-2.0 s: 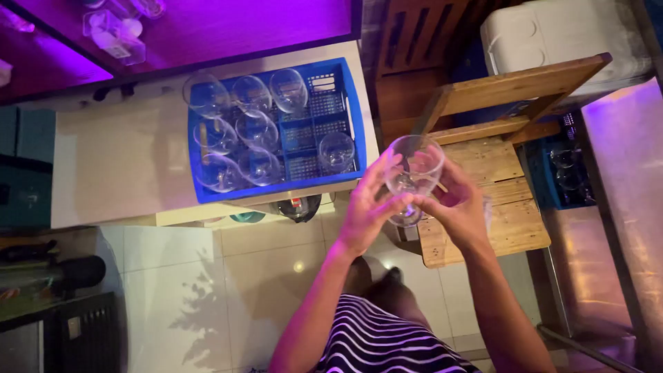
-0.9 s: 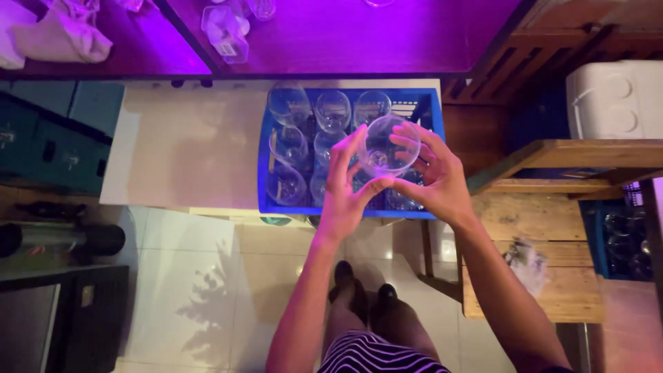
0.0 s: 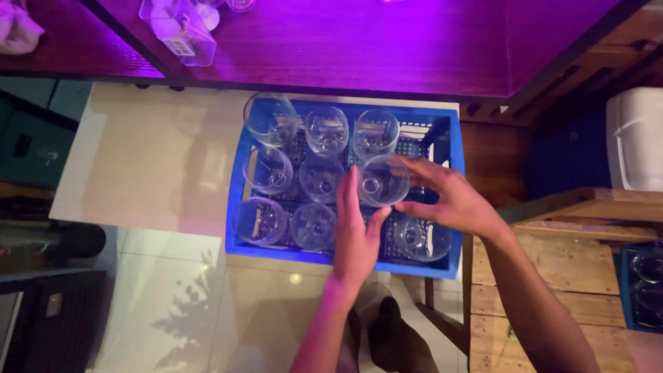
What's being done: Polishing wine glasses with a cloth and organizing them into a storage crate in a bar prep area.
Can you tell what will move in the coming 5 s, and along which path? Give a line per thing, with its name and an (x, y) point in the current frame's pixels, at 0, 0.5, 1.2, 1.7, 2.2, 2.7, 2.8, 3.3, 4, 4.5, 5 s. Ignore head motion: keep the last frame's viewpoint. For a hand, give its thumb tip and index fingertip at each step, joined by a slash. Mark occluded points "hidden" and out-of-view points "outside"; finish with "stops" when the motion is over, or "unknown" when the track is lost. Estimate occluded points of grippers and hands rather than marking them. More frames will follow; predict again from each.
clear wine glass: (380, 182) (326, 204) stops
clear wine glass: (423, 237) (423, 237) (423, 237) (414, 225) (402, 223) (387, 229) (328, 247) stops
left hand: (388, 206)/(352, 167) (386, 213)/(346, 170) (397, 256)/(378, 207) (417, 258)/(395, 202) (402, 256)/(383, 202) (387, 257)/(369, 210) (386, 258)/(367, 213) (405, 268)/(390, 236) (430, 292)/(417, 258) (463, 332)/(456, 293) (483, 348)/(481, 304)
right hand: (397, 211)/(392, 154) (393, 209)/(387, 159) (420, 258)/(412, 197) (423, 261)/(426, 195) (410, 259)/(412, 196) (392, 261)/(397, 205) (391, 261)/(398, 205) (401, 262)/(416, 207) (458, 294)/(483, 249) (490, 338)/(517, 300) (526, 365)/(559, 331)

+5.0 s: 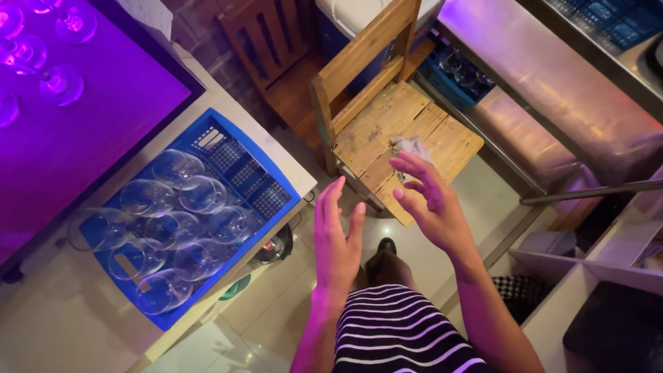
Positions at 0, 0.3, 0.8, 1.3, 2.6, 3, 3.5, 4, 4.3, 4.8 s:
clear wine glass: (203, 195) (203, 195) (203, 195) (203, 195) (203, 195) (221, 195) (226, 194) (231, 189) stops
clear wine glass: (232, 225) (232, 225) (232, 225) (232, 225) (232, 225) (252, 226) (255, 226) (259, 222) (259, 222) (264, 225)
blue plastic crate: (192, 216) (192, 216) (192, 216) (192, 216) (192, 216) (203, 214) (204, 213) (216, 203) stops
left hand: (362, 205)/(342, 177) (345, 211)/(321, 186) (251, 257)/(217, 242) (204, 305)/(166, 296) (148, 307)/(121, 307) (145, 298)/(123, 296) (132, 299)/(122, 292) (129, 298)/(140, 289) (127, 298)/(115, 293) (133, 284)/(136, 281)
right hand: (396, 193)/(400, 153) (376, 195)/(378, 155) (282, 228)/(266, 189) (231, 266)/(208, 230) (273, 191)/(268, 162) (285, 183)/(285, 153) (283, 184)/(283, 153) (289, 178)/(289, 151) (288, 176)/(290, 150) (283, 168)/(283, 149)

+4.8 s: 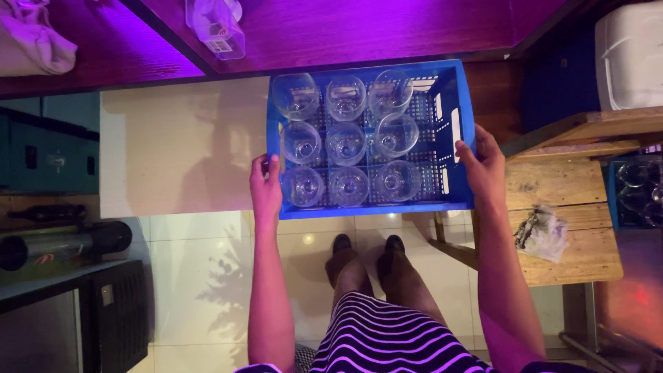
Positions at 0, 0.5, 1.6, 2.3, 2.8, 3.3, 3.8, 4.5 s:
clear wine glass: (396, 136) (392, 139) (409, 174) (527, 248) (658, 356) outside outside outside
clear wine glass: (398, 181) (395, 185) (408, 220) (502, 294) outside outside outside outside
blue plastic crate: (371, 140) (372, 143) (413, 203) (610, 361) outside outside outside outside
left hand: (275, 157)/(274, 156) (270, 161)/(272, 166) (276, 195)/(276, 197) (372, 224)/(370, 222) (518, 253)/(507, 249) (625, 316)/(609, 307) outside outside
right hand: (458, 144)/(468, 125) (459, 143)/(467, 125) (483, 183)/(492, 161) (616, 293)/(638, 270) outside outside outside outside

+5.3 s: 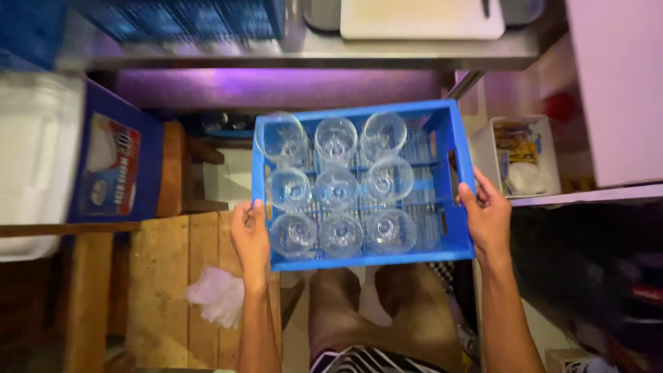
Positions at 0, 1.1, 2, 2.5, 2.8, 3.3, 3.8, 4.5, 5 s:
clear wine glass: (388, 180) (389, 131) (392, 119) (391, 91) (393, 74) (393, 36) (391, 11) (359, 22) (358, 23)
clear wine glass: (391, 231) (392, 171) (391, 163) (390, 135) (392, 118) (390, 82) (386, 54) (381, 57) (374, 65)
blue plastic crate: (363, 186) (372, 142) (375, 140) (372, 111) (376, 93) (373, 59) (368, 39) (375, 47) (374, 53)
left hand: (258, 205)/(260, 206) (290, 153)/(286, 152) (288, 146)/(276, 132) (283, 117)/(275, 104) (286, 97)/(276, 83) (273, 62)/(272, 48) (260, 68)/(258, 52) (343, 83)/(312, 68) (419, 129)/(376, 90)
right hand: (460, 188)/(470, 166) (447, 141)/(454, 123) (456, 135)/(461, 112) (456, 111)/(465, 85) (458, 95)/(467, 70) (461, 59)/(472, 34) (459, 28)/(469, 3) (454, 56)/(454, 42) (447, 72)/(445, 55)

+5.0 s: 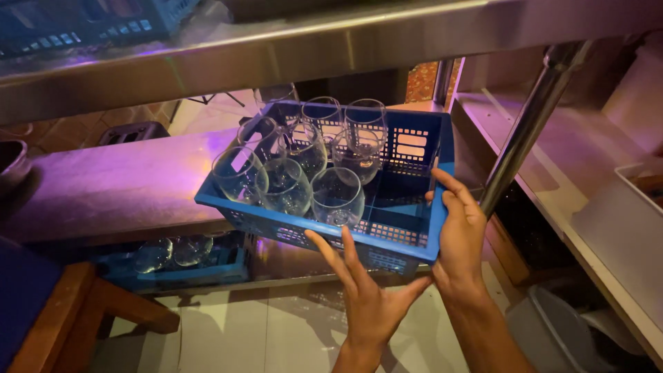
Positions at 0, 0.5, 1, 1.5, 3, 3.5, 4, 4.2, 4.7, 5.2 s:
clear wine glass: (304, 152) (311, 157) (295, 151) (268, 108) (168, 106) (129, 132) (79, 133) (85, 132) (98, 130) hidden
clear wine glass: (338, 199) (331, 208) (308, 205) (257, 160) (123, 153) (79, 178) (25, 178) (27, 170) (43, 168) (23, 168)
blue plastic crate: (334, 184) (341, 193) (331, 195) (309, 157) (187, 161) (142, 184) (86, 184) (86, 181) (99, 178) (77, 181)
left hand: (435, 282)/(340, 227) (417, 275)/(344, 239) (394, 293)/(322, 245) (315, 254)/(238, 186) (116, 236)/(112, 224) (68, 263)/(44, 256) (114, 238)/(54, 239) (143, 227)/(99, 221) (183, 217)/(133, 216) (156, 214)/(98, 211)
right hand: (446, 194)/(435, 174) (444, 215)/(432, 200) (434, 229)/(420, 217) (379, 229)/(378, 198) (281, 198)/(282, 189) (231, 220)/(240, 210) (167, 225)/(171, 193) (198, 200)/(197, 192) (172, 196)/(181, 161) (135, 223)/(151, 165)

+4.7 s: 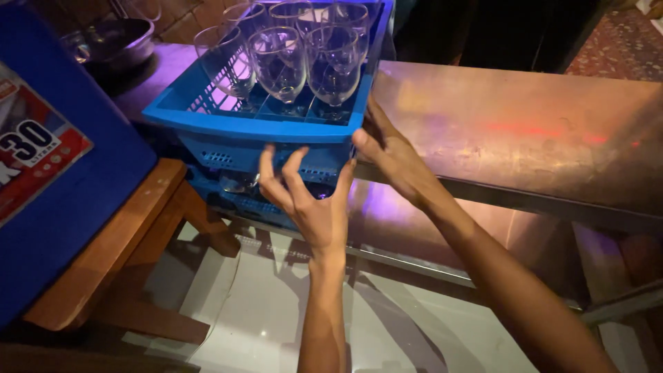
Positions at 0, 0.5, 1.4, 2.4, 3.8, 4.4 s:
clear wine glass: (293, 23) hidden hidden hidden (208, 29) (208, 29)
clear wine glass: (227, 63) (201, 58) (182, 60) (171, 57) hidden (166, 64)
blue plastic crate: (278, 91) (245, 88) (228, 83) (215, 79) (208, 79) (208, 79)
left hand: (353, 165)/(306, 150) (316, 150)/(266, 132) (290, 161)/(237, 129) (262, 135)/(226, 115) (273, 148)/(241, 131) (275, 149)/(246, 130)
right hand: (356, 137)/(364, 89) (298, 156)/(323, 85) (253, 146)/(284, 87) (245, 126)/(272, 73) (263, 154)/(274, 108) (264, 153)/(274, 110)

